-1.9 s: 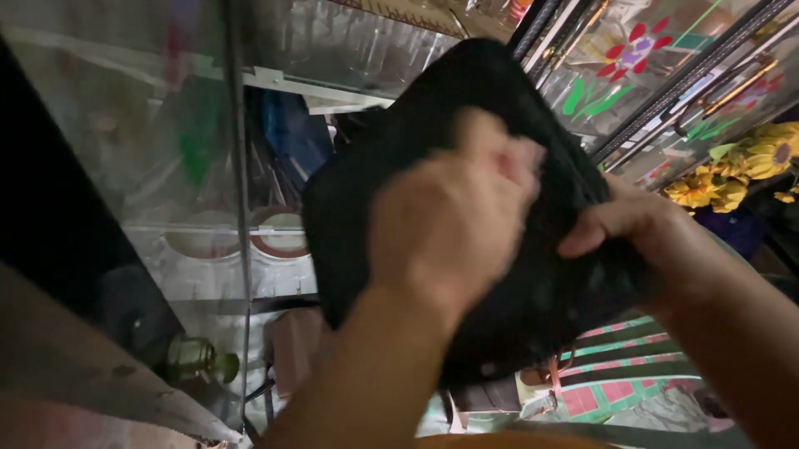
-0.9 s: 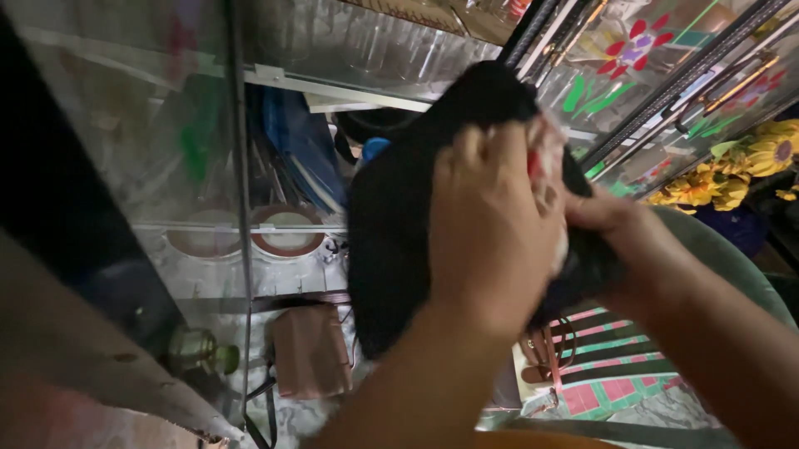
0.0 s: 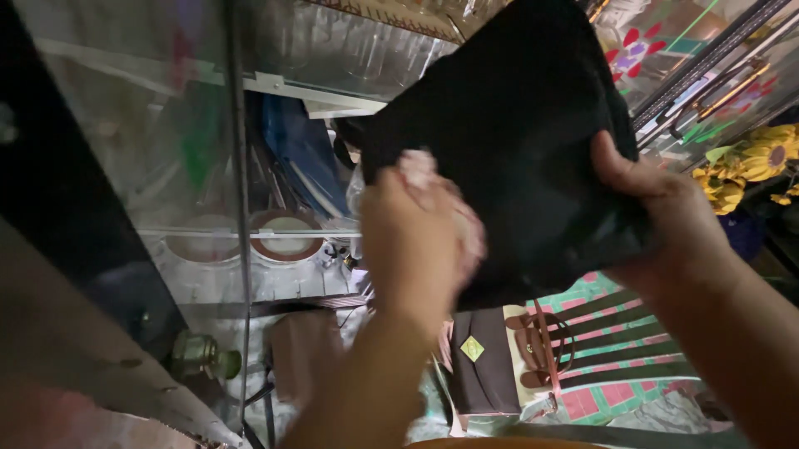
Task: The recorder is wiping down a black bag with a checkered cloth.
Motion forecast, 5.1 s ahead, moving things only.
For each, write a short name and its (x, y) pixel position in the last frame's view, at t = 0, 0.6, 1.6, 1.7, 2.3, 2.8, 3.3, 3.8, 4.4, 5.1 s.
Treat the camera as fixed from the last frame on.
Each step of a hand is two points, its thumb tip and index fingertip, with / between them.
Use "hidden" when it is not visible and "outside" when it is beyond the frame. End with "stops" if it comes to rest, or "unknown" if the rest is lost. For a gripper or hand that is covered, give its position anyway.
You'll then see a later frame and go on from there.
black fabric bag: (506, 162) (499, 186) (492, 209) (480, 190) (424, 173) (445, 169) (488, 134) (494, 130) (494, 172) (469, 231)
red and white checkered cloth: (443, 206) (430, 205) (373, 246) (405, 246) (531, 224) (413, 230) (427, 243) (470, 232) (427, 242) (525, 239)
left hand: (447, 173)/(433, 174) (424, 175)/(423, 190) (351, 215)/(369, 218) (367, 214)/(388, 211) (468, 162)/(459, 184) (374, 167)/(351, 177) (417, 183)/(408, 149) (465, 197)/(474, 126) (436, 183)/(444, 182) (488, 207)/(490, 178)
right hand: (601, 136)/(541, 144) (575, 158)/(516, 172) (569, 188)/(531, 180) (546, 182)/(514, 157) (496, 258)/(471, 204) (480, 254)/(468, 193) (604, 173)/(520, 169) (552, 208)/(496, 208) (580, 199)/(494, 201) (580, 189)/(488, 202)

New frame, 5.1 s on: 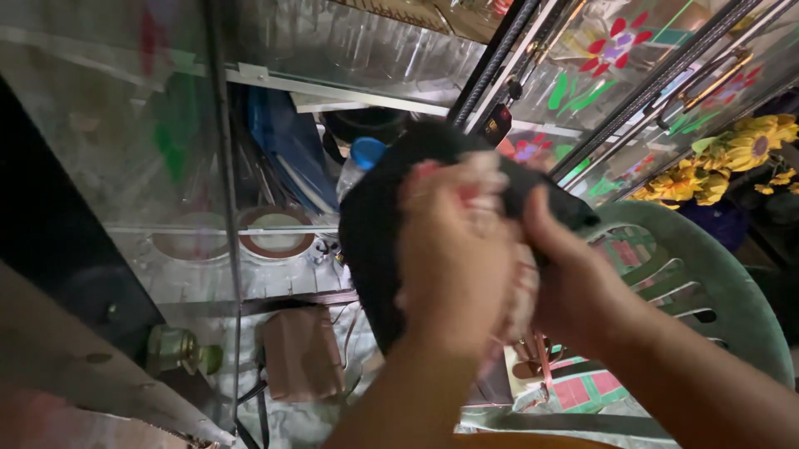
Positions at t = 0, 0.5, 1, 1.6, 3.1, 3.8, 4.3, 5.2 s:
black fabric bag: (443, 231) (437, 268) (452, 247) (484, 213) (464, 206) (455, 214) (453, 215) (444, 151)
red and white checkered cloth: (499, 237) (467, 249) (418, 255) (469, 251) (397, 265) (484, 249) (444, 309) (510, 291)
left hand: (462, 205)/(462, 176) (438, 202)/(426, 166) (396, 187)/(368, 166) (448, 197)/(441, 171) (369, 190)/(360, 139) (451, 186)/(406, 138) (381, 211)/(350, 180) (450, 194)/(419, 184)
right hand: (550, 185)/(462, 200) (490, 269)/(465, 244) (525, 270)/(482, 249) (541, 217)/(509, 221) (556, 177)/(504, 186) (534, 170)/(488, 186) (489, 166)/(451, 180) (477, 212)/(461, 182)

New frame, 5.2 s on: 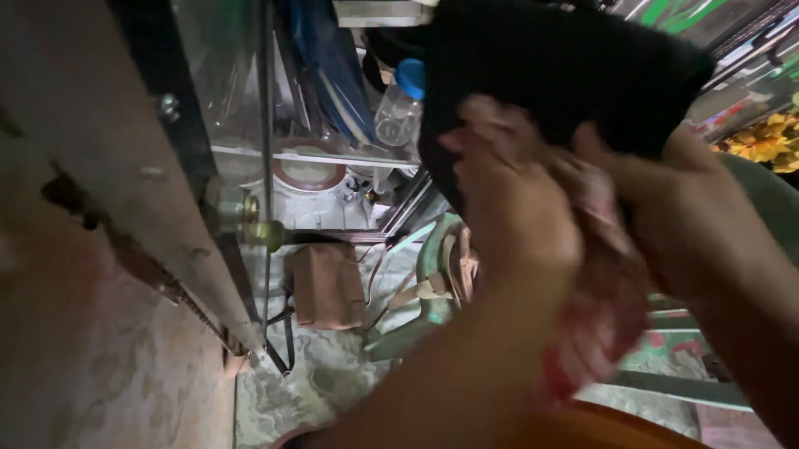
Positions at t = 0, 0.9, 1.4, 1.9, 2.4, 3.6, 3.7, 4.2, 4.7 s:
black fabric bag: (556, 94) (546, 112) (465, 120) (506, 185) (520, 191) (552, 222) (555, 217) (548, 137) (604, 91)
red and white checkered cloth: (593, 262) (526, 218) (482, 192) (415, 199) (449, 174) (530, 126) (502, 133) (610, 170) (655, 177)
left hand: (542, 150)/(506, 139) (512, 122)/(498, 137) (630, 130)/(620, 90) (515, 133)/(452, 93) (469, 183)/(447, 173) (519, 79)/(490, 60) (500, 81)/(477, 66) (623, 225)/(628, 139) (680, 222)/(703, 179)
right hand: (585, 164)/(565, 133) (672, 137)/(576, 128) (573, 195)/(549, 196) (567, 224)/(538, 235) (589, 219)/(561, 216) (562, 236)/(553, 214) (583, 235)/(581, 214) (651, 141)/(597, 145) (729, 111)/(664, 97)

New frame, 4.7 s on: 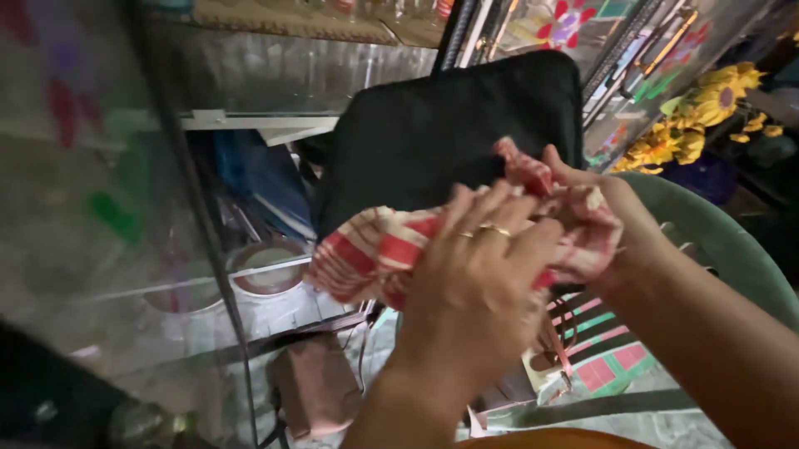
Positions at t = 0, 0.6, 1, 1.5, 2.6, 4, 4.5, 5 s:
black fabric bag: (449, 156) (403, 197) (401, 175) (427, 208) (406, 242) (420, 277) (414, 275) (418, 268)
red and white checkered cloth: (499, 231) (453, 287) (373, 280) (405, 370) (483, 240) (325, 228) (297, 243) (378, 222)
left hand: (531, 264)/(532, 226) (331, 154)/(391, 165) (340, 179)/(329, 174) (444, 243)/(425, 240) (505, 287)/(458, 235) (343, 220)/(339, 201) (316, 222)/(322, 222) (387, 254)/(391, 237)
right hand: (545, 153)/(498, 150) (463, 249)/(427, 198) (515, 192)/(536, 142) (499, 223)/(471, 222) (491, 253)/(465, 225) (474, 301)/(448, 257) (474, 261)/(462, 232) (491, 219)/(457, 211)

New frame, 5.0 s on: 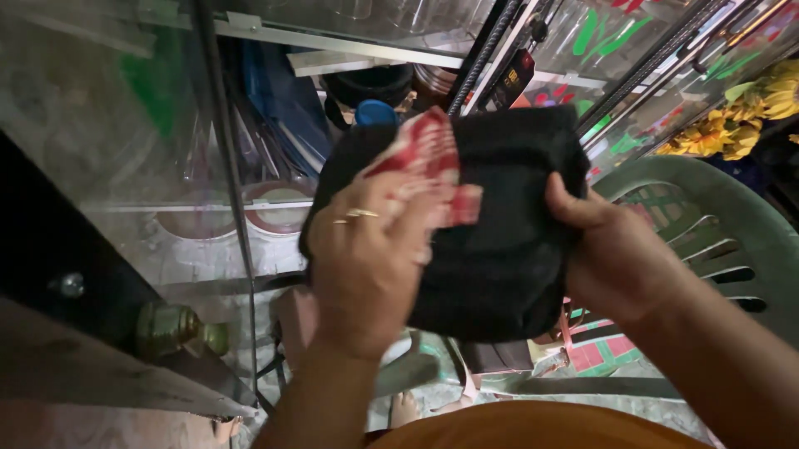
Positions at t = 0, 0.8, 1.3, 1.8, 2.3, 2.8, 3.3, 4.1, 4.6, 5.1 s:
black fabric bag: (456, 224) (479, 188) (494, 199) (465, 194) (480, 204) (464, 225) (449, 244) (469, 233) (493, 243) (521, 248)
red and white checkered cloth: (422, 168) (461, 169) (427, 140) (392, 160) (375, 196) (414, 180) (484, 176) (420, 201) (386, 274) (418, 252)
left hand: (429, 205)/(435, 186) (445, 178)/(423, 180) (377, 123)/(378, 122) (398, 162)/(386, 153) (401, 181)/(401, 190) (414, 187)/(413, 186) (462, 195)/(467, 178) (418, 128)/(420, 144) (414, 206)/(407, 255) (427, 208)/(425, 219)
right hand: (548, 178)/(507, 166) (576, 166)/(514, 167) (538, 209)/(514, 197) (539, 179)/(498, 183) (539, 191)/(502, 190) (536, 197)/(497, 192) (532, 220)/(507, 196) (509, 258)/(491, 226) (527, 230)/(518, 216) (600, 201)/(589, 197)

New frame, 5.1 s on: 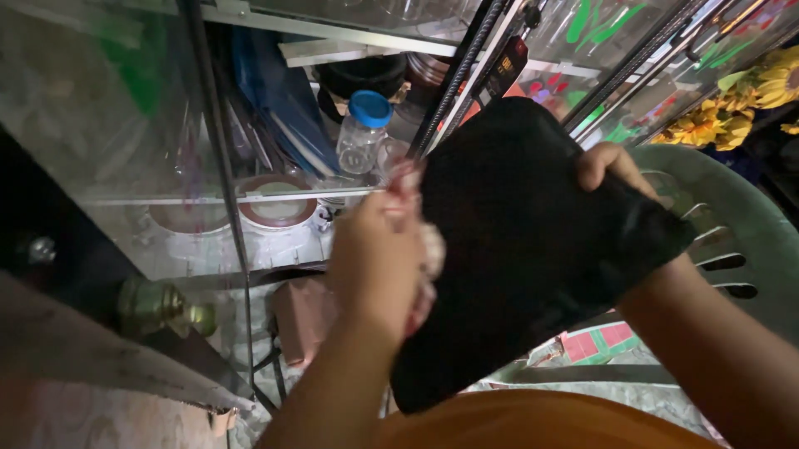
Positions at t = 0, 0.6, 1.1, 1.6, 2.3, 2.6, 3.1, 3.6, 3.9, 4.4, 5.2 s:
black fabric bag: (524, 243) (523, 263) (507, 262) (514, 254) (515, 209) (468, 159) (489, 187) (472, 178) (461, 167) (453, 207) (458, 224)
red and white checkered cloth: (418, 243) (456, 133) (450, 141) (423, 164) (406, 234) (398, 248) (415, 236) (421, 149) (500, 171) (452, 189) (418, 153)
left hand: (429, 198)/(427, 210) (455, 145)/(448, 116) (470, 170)/(467, 148) (435, 170)/(430, 152) (408, 183)/(370, 162) (375, 197)/(343, 185) (406, 242)/(373, 190) (427, 168)/(426, 156) (514, 194)/(512, 184) (523, 181)/(514, 164) (423, 164)/(389, 147)
right hand: (609, 198)/(596, 193) (612, 168)/(578, 154) (604, 173)/(553, 161) (612, 153)/(546, 143) (614, 117)/(521, 131) (652, 195)/(495, 162) (537, 240)/(505, 220) (541, 226)/(498, 194) (537, 221)/(501, 201) (545, 240)/(502, 215) (559, 230)/(522, 225)

